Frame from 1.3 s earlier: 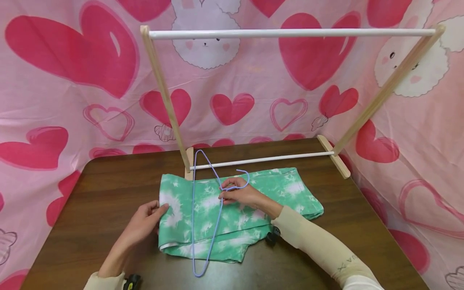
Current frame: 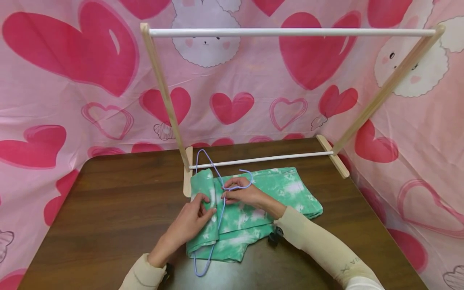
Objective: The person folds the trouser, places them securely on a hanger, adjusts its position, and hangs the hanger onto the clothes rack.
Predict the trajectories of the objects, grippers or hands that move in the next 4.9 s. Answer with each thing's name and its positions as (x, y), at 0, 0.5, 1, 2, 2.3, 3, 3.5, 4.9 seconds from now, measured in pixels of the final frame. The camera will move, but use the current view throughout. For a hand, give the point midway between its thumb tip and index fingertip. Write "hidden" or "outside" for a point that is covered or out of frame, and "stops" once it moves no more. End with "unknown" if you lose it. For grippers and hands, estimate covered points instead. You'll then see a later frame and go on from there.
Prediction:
left hand: (212, 210) (218, 213) (216, 213) (214, 210) (210, 190) (205, 179) (210, 191) (221, 223)

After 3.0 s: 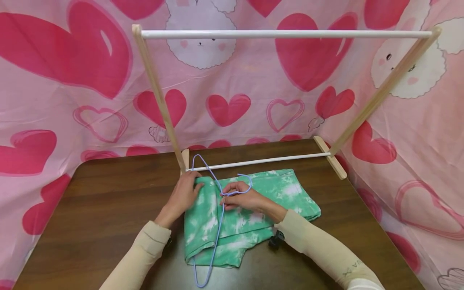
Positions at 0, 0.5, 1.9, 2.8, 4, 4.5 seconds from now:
green tie-dye trousers: (241, 222) (242, 219) (240, 220) (232, 222) stops
light purple wire hanger: (222, 211) (221, 212) (222, 211) (213, 210) (191, 210) (193, 212)
left hand: (202, 182) (207, 195) (218, 228) (199, 209) (184, 197) (185, 195)
right hand: (221, 201) (221, 201) (221, 201) (212, 200) (191, 204) (191, 211)

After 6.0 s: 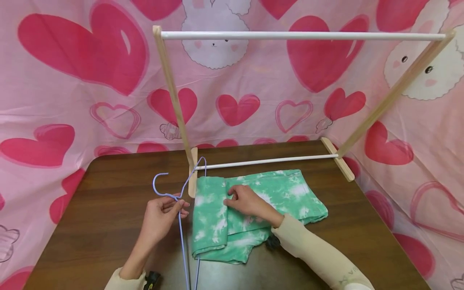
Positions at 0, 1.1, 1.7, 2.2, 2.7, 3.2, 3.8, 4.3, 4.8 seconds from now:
green tie-dye trousers: (245, 221) (242, 224) (241, 221) (245, 223) (244, 230) (245, 215) (235, 224) (233, 214) (231, 197)
light purple wire hanger: (181, 214) (180, 215) (177, 212) (177, 212) (177, 212) (172, 209) stops
left hand: (182, 201) (183, 200) (181, 193) (180, 195) (179, 195) (174, 194) stops
right hand: (224, 200) (200, 205) (198, 194) (203, 204) (198, 208) (208, 191) (200, 208) (199, 194) (211, 182)

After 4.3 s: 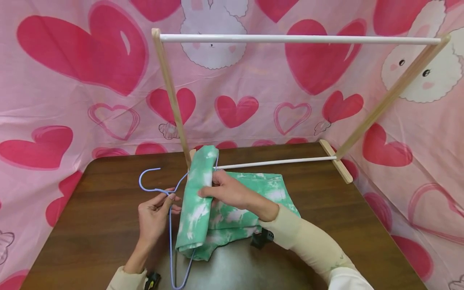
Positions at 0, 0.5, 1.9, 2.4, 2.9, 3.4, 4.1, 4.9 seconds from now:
green tie-dye trousers: (225, 213) (224, 202) (237, 188) (232, 192) (241, 189) (245, 190) (245, 196) (242, 198)
light purple wire hanger: (171, 209) (170, 209) (172, 205) (184, 205) (180, 205) stops
left hand: (174, 193) (170, 193) (171, 189) (185, 190) (180, 189) (179, 189) stops
right hand: (196, 196) (208, 183) (253, 173) (246, 179) (259, 172) (271, 173) (275, 185) (266, 193)

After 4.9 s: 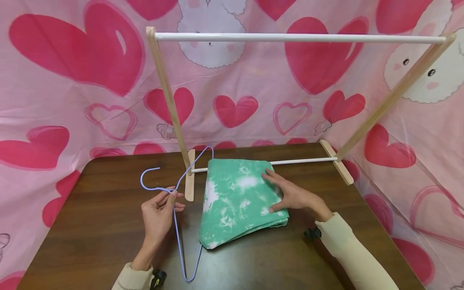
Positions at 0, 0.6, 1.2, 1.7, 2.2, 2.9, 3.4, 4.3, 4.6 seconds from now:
green tie-dye trousers: (241, 200) (240, 200) (240, 200) (240, 200) (240, 200) (244, 193) (248, 190) (250, 168) (240, 174)
light purple wire hanger: (175, 207) (173, 207) (174, 208) (174, 211) (173, 209) (192, 195) (204, 191) (232, 168) (242, 159)
left hand: (174, 191) (173, 191) (174, 192) (176, 200) (175, 198) (196, 183) (209, 173) (241, 144) (249, 133)

